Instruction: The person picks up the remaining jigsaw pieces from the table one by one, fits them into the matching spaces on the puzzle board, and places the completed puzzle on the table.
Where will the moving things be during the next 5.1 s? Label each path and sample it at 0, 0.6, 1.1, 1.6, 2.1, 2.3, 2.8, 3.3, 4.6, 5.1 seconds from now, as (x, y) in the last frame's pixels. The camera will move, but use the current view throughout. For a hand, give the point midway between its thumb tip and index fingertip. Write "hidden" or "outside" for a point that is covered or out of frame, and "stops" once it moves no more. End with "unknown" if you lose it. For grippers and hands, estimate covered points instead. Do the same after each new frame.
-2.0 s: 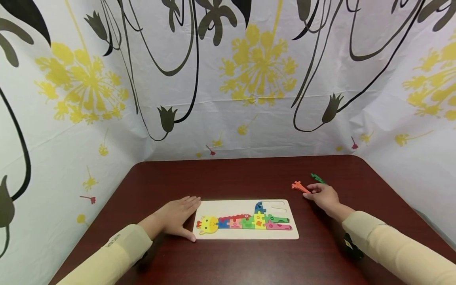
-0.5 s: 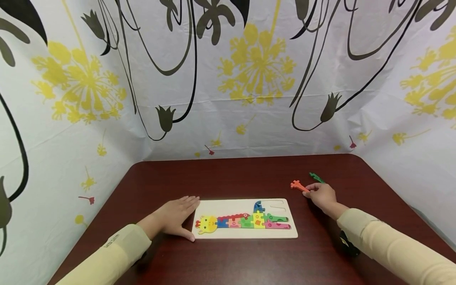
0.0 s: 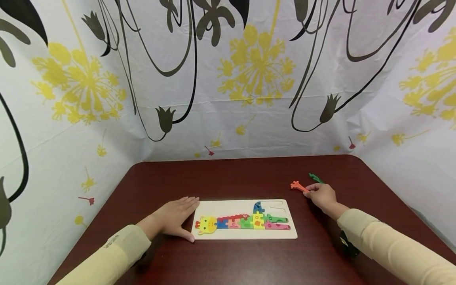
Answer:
orange giraffe leg puzzle piece: (299, 187) (296, 186) (292, 184) (288, 186) (281, 191) (278, 193) (274, 199) (273, 203) (272, 209) (272, 209)
right hand: (309, 192) (306, 190) (303, 187) (298, 189) (291, 193) (288, 196) (285, 201) (283, 206) (282, 211) (281, 212)

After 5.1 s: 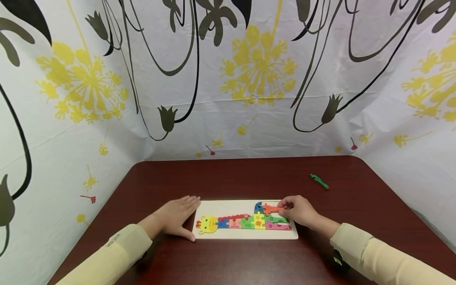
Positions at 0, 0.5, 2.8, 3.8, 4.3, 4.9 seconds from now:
right hand: (282, 212) (283, 213) (283, 211) (294, 189) (307, 179) (321, 173)

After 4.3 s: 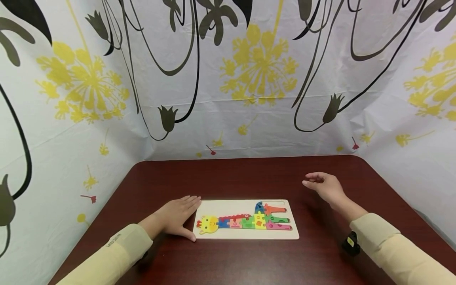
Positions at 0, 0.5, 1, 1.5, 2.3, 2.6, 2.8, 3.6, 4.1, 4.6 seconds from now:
right hand: (308, 179) (322, 173) (330, 173) (329, 176) (327, 183) stops

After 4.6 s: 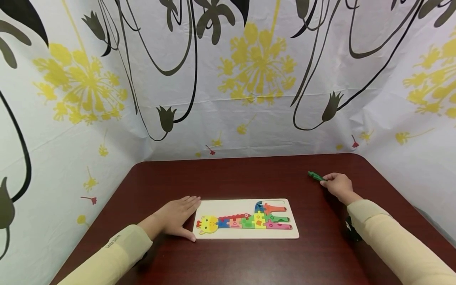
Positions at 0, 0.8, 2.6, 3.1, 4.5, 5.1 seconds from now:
dark green giraffe tail puzzle piece: (317, 177) (314, 174) (288, 183) (281, 190) (273, 198) (273, 200)
right hand: (326, 182) (323, 177) (297, 184) (290, 190) (282, 199) (280, 200)

